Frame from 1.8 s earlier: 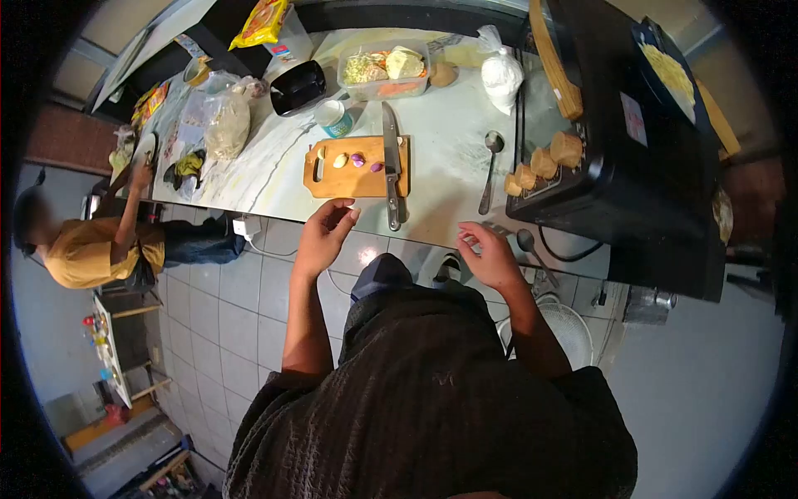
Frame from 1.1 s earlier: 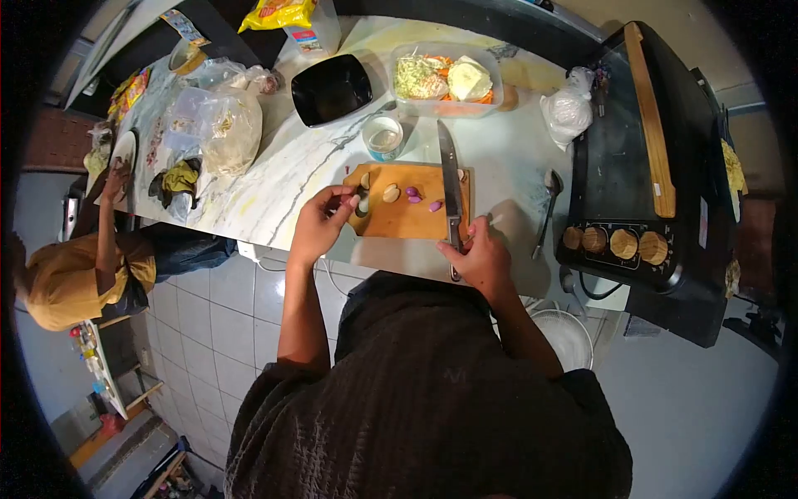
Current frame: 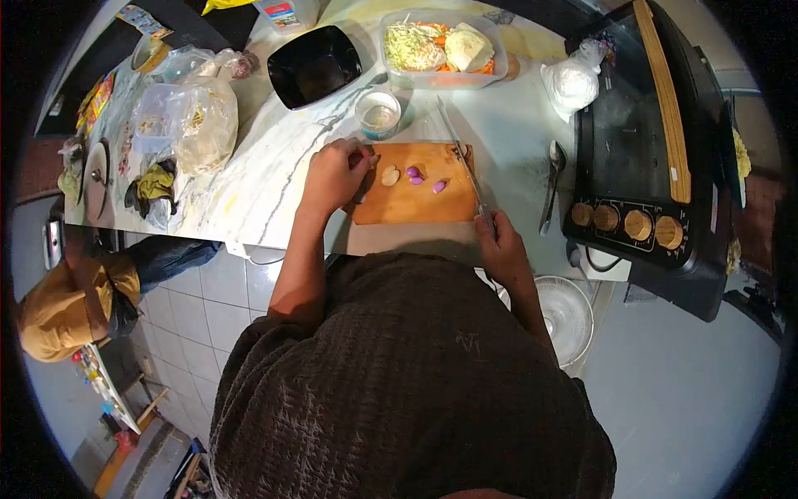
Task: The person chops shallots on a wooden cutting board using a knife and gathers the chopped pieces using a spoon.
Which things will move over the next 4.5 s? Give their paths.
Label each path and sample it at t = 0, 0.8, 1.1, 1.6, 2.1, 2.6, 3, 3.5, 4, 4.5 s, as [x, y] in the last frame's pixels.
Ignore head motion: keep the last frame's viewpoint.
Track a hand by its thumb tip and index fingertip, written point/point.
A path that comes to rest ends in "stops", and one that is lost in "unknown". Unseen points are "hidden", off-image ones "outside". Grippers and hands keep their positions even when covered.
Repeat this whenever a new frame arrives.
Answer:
kitchen knife with dark handle: [470, 177] [450, 179] [460, 180] [461, 183] [472, 177] [466, 178] [492, 184] [517, 202] [554, 215] [533, 201]
small blue and white cup: [378, 115] [378, 115] [378, 115] [378, 115] [378, 115] [376, 117] [421, 107] [445, 107] [371, 109] [371, 109]
left hand: [372, 161]/[362, 158] [374, 166]/[364, 159] [411, 186]/[417, 167] [409, 186]/[413, 168] [412, 186]/[411, 173] [392, 142]/[349, 103] [435, 127]/[407, 88] [453, 141]/[418, 89] [433, 177]/[427, 159] [449, 150]/[415, 97]
right hand: [479, 217]/[484, 222] [466, 226]/[466, 236] [471, 227]/[474, 235] [469, 228]/[469, 234] [474, 227]/[468, 234] [477, 224]/[476, 237] [496, 226]/[487, 242] [510, 239]/[498, 250] [540, 250]/[524, 249] [519, 240]/[507, 237]

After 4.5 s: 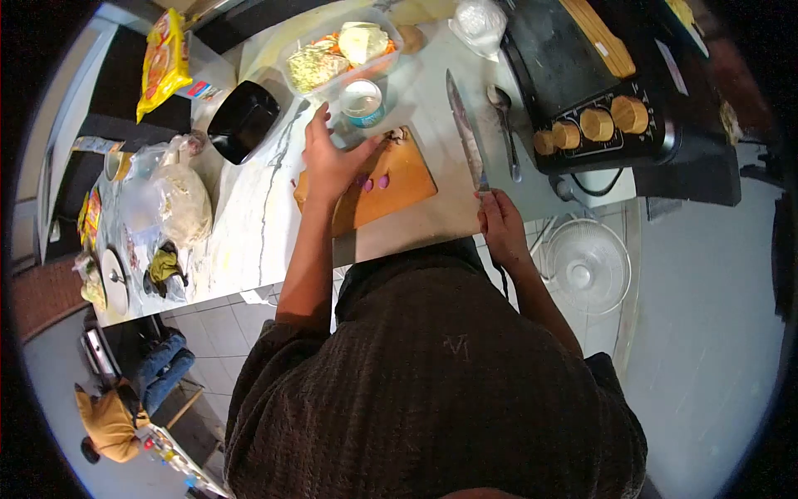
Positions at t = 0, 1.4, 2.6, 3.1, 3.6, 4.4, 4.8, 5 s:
kitchen knife with dark handle: [471, 150] [416, 160] [432, 165] [436, 166] [428, 170] [434, 178] stops
left hand: [376, 139]/[327, 108] [384, 196]/[374, 187] [425, 180]/[410, 176] [417, 177]/[399, 169] [392, 168]/[384, 154] [424, 169]/[407, 141] [421, 174]/[405, 144] [427, 181]/[412, 149]
right hand: [485, 194]/[475, 196] [442, 192]/[444, 204] [458, 202]/[453, 212] [460, 205]/[456, 214] [459, 209]/[471, 196] [460, 215]/[472, 198] stops

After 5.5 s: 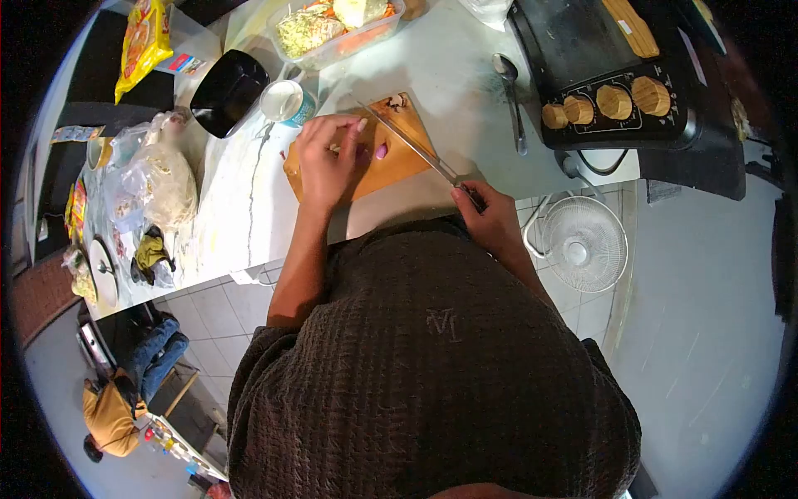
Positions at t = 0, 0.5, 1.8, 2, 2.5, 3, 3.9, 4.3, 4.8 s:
kitchen knife with dark handle: [420, 151] [432, 142] [394, 137] stops
peeled purple shallot: [382, 152] [382, 152] [383, 139] [383, 138] stops
left hand: [363, 127]/[356, 122] [352, 130]/[346, 128] [381, 144]/[375, 140] [380, 147]/[376, 141] [383, 144]/[381, 139] [382, 141]/[381, 136] stops
right hand: [456, 192]/[461, 191] [459, 180]/[460, 183] [431, 170]/[431, 179] stops

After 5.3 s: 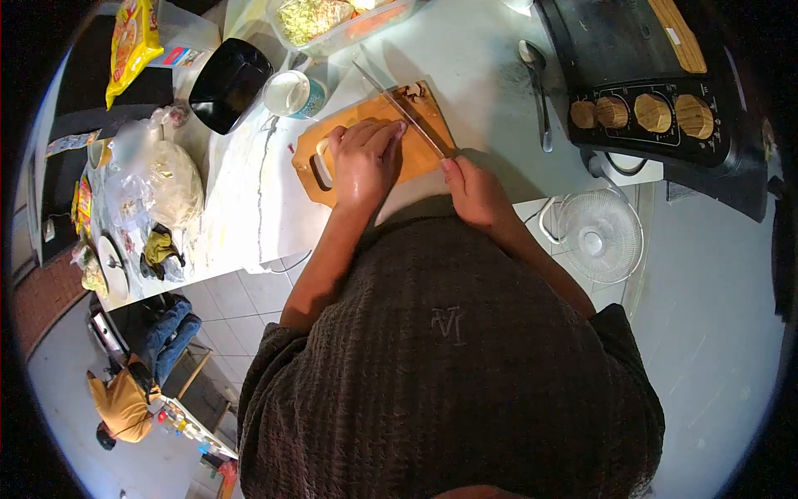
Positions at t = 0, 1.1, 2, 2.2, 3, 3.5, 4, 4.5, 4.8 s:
right hand: [445, 162]/[451, 176] [433, 167]/[442, 174] stops

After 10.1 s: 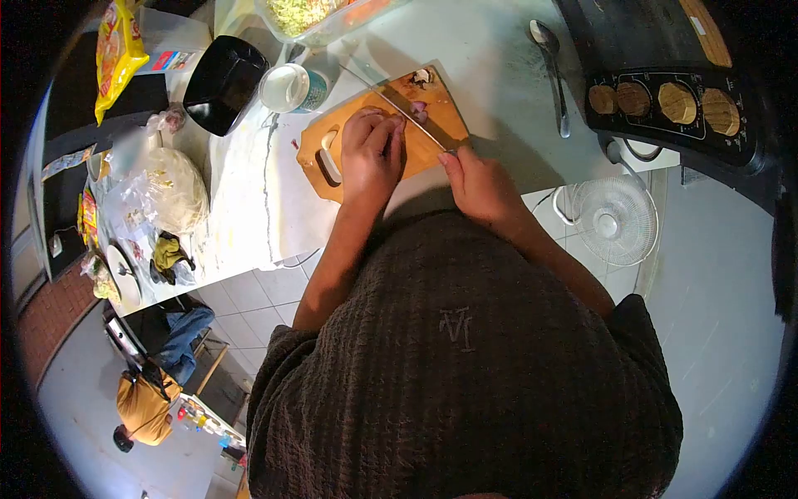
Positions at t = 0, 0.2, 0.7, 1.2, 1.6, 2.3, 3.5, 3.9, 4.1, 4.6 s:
kitchen knife with dark handle: [409, 119] [408, 118] [407, 120] [408, 118] [419, 116] [415, 118] [427, 118] [442, 106] [450, 99] [444, 96]
peeled purple shallot: [403, 120] [402, 120] [401, 121] [401, 120] [406, 116] [406, 118] [405, 119] [418, 110] stops
left hand: [400, 127]/[398, 121] [398, 127]/[397, 123] [398, 127]/[397, 123] [397, 127]/[397, 120] [406, 122]/[400, 114] [403, 125]/[397, 119] [401, 126]/[396, 118] [418, 115]/[409, 104] [429, 109]/[420, 95] [404, 97]/[400, 96]
right hand: [443, 156]/[458, 166] [442, 155]/[458, 167] [440, 155]/[456, 165] [439, 153]/[457, 163] [454, 156]/[468, 168] [449, 157]/[463, 170] [466, 159]/[481, 175] [479, 147]/[490, 164] [484, 140]/[492, 158] [480, 140]/[489, 158]

